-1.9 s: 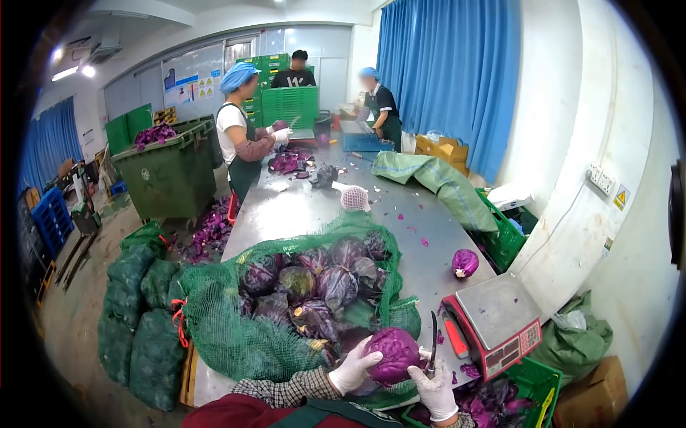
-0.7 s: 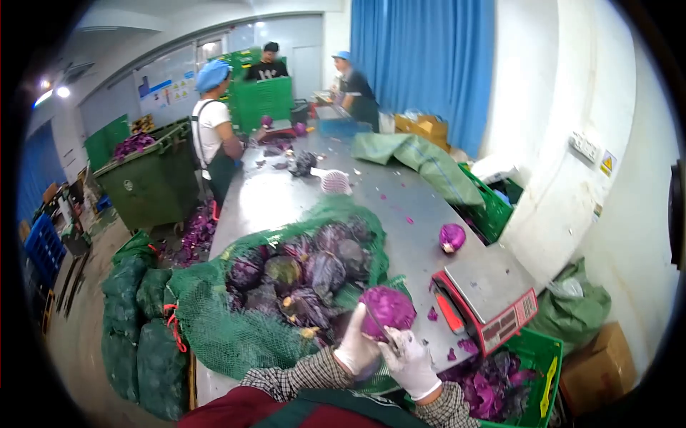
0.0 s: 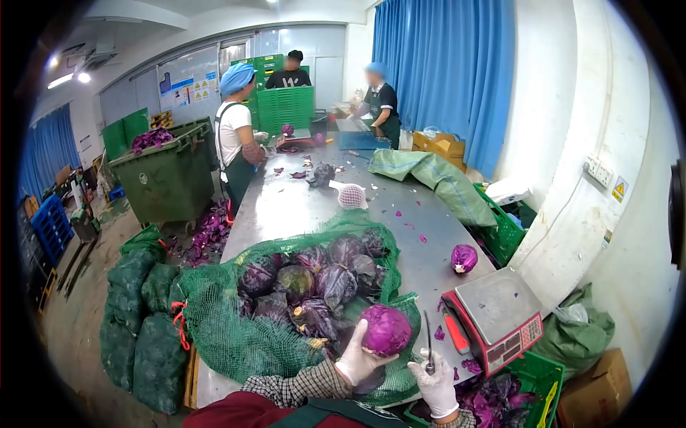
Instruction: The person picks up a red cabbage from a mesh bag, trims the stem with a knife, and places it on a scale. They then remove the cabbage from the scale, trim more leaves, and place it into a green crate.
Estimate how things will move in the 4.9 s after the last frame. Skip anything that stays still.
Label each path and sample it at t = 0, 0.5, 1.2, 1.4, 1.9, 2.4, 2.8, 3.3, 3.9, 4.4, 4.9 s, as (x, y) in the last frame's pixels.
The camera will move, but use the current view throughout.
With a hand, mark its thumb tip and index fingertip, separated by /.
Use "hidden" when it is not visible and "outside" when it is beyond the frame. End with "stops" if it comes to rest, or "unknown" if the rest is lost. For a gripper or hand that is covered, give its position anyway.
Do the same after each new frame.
trimmed red cabbage: (385, 330) (395, 338) (384, 329) (391, 336) (393, 337) (387, 325) (399, 343) (388, 379) (380, 395) stops
curved knife: (429, 348) (428, 342) (421, 360) (404, 366) (402, 365) (441, 356) (449, 353) (483, 340) (417, 386) (422, 390) (411, 386)
torn purple cabbage leaf: hidden hidden hidden hidden hidden hidden hidden (424, 368) (444, 368) stops
left hand: (364, 320)/(383, 321) (378, 331)/(392, 326) (364, 321)/(381, 319) (370, 329)/(391, 326) (376, 333)/(386, 323) (357, 315)/(386, 314) (364, 326)/(400, 323) (358, 347)/(413, 364) (371, 358)/(399, 380) (375, 356)/(397, 378) (383, 353)/(404, 375)
right hand: (410, 366)/(420, 358) (409, 361)/(412, 363) (397, 379)/(405, 373) (392, 370)/(403, 370) (393, 365)/(401, 370) (421, 378)/(426, 380) (421, 370)/(437, 356) (462, 354)/(468, 351) (407, 401)/(412, 380) stops

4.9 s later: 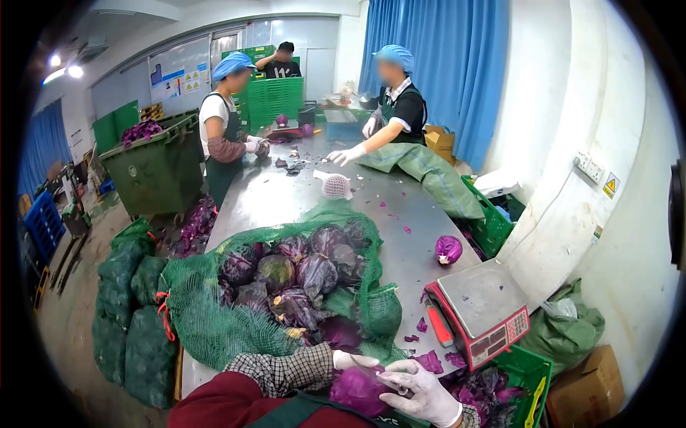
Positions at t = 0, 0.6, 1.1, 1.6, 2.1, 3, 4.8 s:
trimmed red cabbage: (360, 391) (365, 395) (371, 394) (400, 350) (478, 274) (478, 284) (405, 222)
curved knife: (384, 379) (399, 372) (432, 354) (485, 367) (425, 394) (416, 389) (431, 322)
left hand: (360, 345)/(382, 367) (366, 352)/(388, 374) (371, 359)/(393, 379) (390, 327)/(404, 341) (482, 294)/(464, 255) (472, 290)/(467, 244) (413, 225)/(395, 212)
right hand: (384, 397)/(385, 376) (391, 398)/(395, 388) (407, 377)/(409, 374) (462, 374)/(465, 372) (394, 411)/(395, 404) (396, 403)/(394, 398) (415, 340)/(416, 339)

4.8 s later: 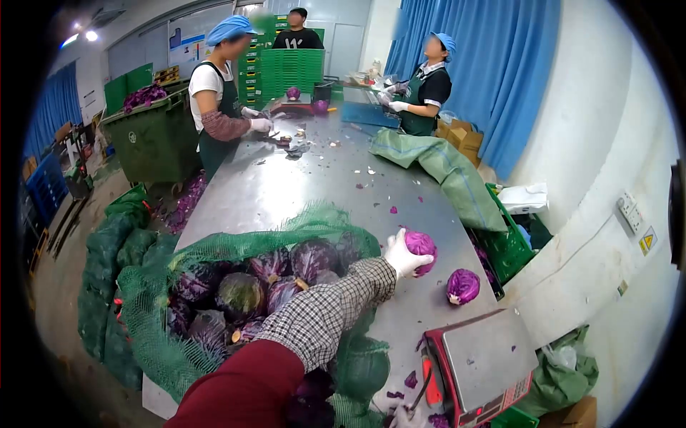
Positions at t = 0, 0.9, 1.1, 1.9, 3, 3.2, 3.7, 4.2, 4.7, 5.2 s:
trimmed red cabbage: (417, 253) (374, 202) (392, 222) stops
curved knife: (422, 389) (425, 390) (412, 424) outside outside outside outside outside outside outside
dark leafy red cabbage: (197, 284) (197, 284) (197, 284) (197, 284) (197, 284) (196, 272) (206, 274) outside outside outside
left hand: (426, 257)/(406, 234) (380, 247)/(375, 223) (300, 251)/(295, 218) (216, 411)/(202, 400) (214, 295)/(169, 276) (205, 276)/(166, 267) (199, 262)/(186, 261) outside/(396, 417) outside/(406, 419) outside/(420, 420)
right hand: (397, 407)/(399, 405) (399, 412)/(401, 406) (403, 427)/(404, 424) outside outside outside outside outside outside outside

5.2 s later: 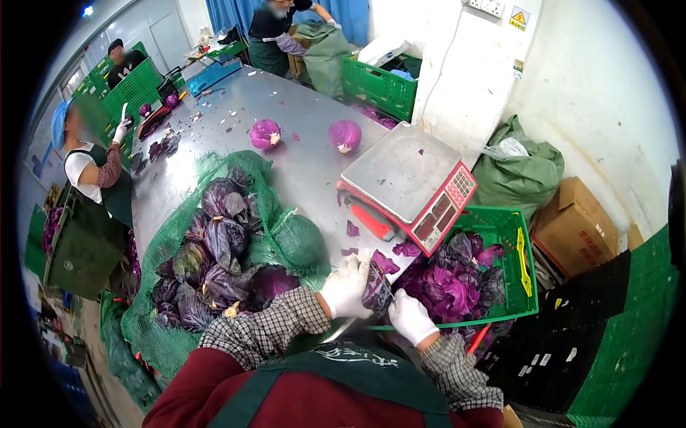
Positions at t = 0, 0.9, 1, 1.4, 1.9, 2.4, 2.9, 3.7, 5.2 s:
curved knife: (387, 287) (378, 268) (407, 268) (367, 278) (356, 282) (373, 276) (441, 287) (336, 286) (372, 292)
dark leafy red cabbage: (371, 288) (341, 295) (332, 291) (342, 297) (350, 304) (328, 312) (325, 300) (328, 298) (332, 300)
cabbage stem piece: hidden (368, 272) (406, 264) hidden hidden hidden hidden hidden hidden
outer cabbage leaf: hidden hidden hidden hidden hidden (360, 301) (413, 289) hidden hidden
left hand: (366, 310)/(363, 250) (344, 323)/(315, 272) (340, 313)/(317, 272) (345, 326)/(334, 275) (361, 322)/(348, 284) (326, 345)/(311, 299) (323, 312)/(301, 287) (337, 288)/(324, 280) (316, 289)/(315, 283)
right hand: (393, 304)/(397, 301) (372, 294)/(376, 288) (401, 286)/(405, 283) (371, 310)/(366, 297) (362, 312)/(365, 292) (372, 311)/(371, 293) (430, 297)/(446, 280) (344, 313)/(343, 299) (363, 313)/(367, 314)

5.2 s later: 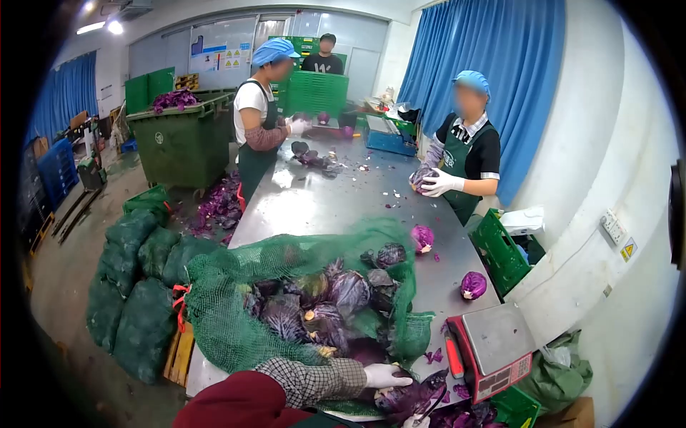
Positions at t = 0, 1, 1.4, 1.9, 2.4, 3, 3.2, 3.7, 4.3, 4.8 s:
curved knife: (433, 404) (454, 394) (476, 418) (453, 398) (463, 392) (465, 387) (478, 411) (456, 391) (459, 384) (470, 408)
dark leafy red cabbage: (399, 394) (420, 400) (411, 387) (419, 380) (442, 394) (447, 393) (434, 393) (445, 395) (447, 398) (412, 390)
left hand: (414, 381)/(400, 375) (430, 402)/(417, 383) (406, 367)/(410, 372) (413, 356)/(427, 367) (432, 412)/(442, 378) (434, 411)/(451, 374) (419, 412)/(438, 373) (432, 411)/(453, 376) (435, 413)/(455, 379) (420, 389)/(409, 366)
right hand: (416, 415)/(416, 417) (440, 409)/(442, 405) (460, 424)/(467, 421) (443, 408)/(455, 398) (448, 403)/(453, 395) (462, 399)/(465, 391) (473, 420)/(478, 415) (447, 412)/(454, 402) (449, 405)/(457, 396) (458, 420)/(460, 418)

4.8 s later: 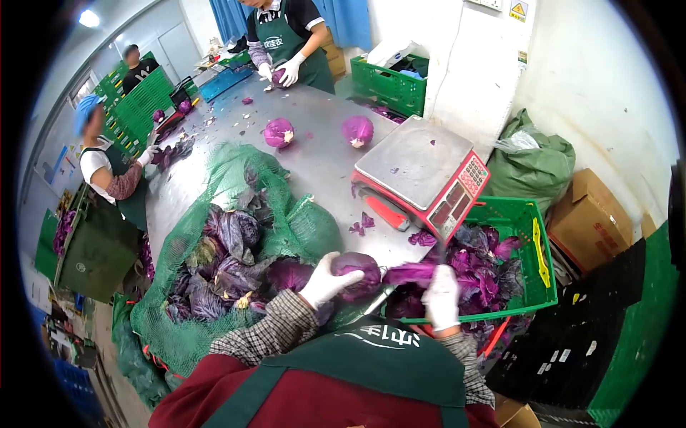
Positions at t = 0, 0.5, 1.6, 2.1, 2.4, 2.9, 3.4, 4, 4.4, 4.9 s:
curved knife: (441, 255) (391, 260) (386, 252) (454, 264) (415, 264) (403, 261) (406, 262) (399, 245) (473, 269) (390, 264)
dark leafy red cabbage: (356, 277) (375, 275) (365, 264) (376, 270) (387, 267) (390, 276) (392, 274) (366, 279) (367, 281) (378, 277)
purple cabbage leaf: hidden hidden hidden hidden hidden hidden hidden (396, 268) (459, 268) hidden
left hand: (357, 273)/(338, 255) (385, 295)/(372, 255) (378, 248)/(367, 244) (390, 273)/(376, 229) (391, 289)/(374, 243) (393, 301)/(384, 251) (396, 295)/(388, 249) (369, 293)/(355, 261) (365, 261)/(366, 262) (381, 255)/(375, 264)
right hand: (438, 276)/(439, 271) (396, 282)/(397, 270) (381, 280)/(386, 266) (438, 288)/(450, 270) (399, 287)/(410, 268) (408, 286)/(412, 268) (404, 279)/(409, 268) (408, 279)/(410, 267) (462, 279)/(471, 267) (392, 294)/(395, 284)

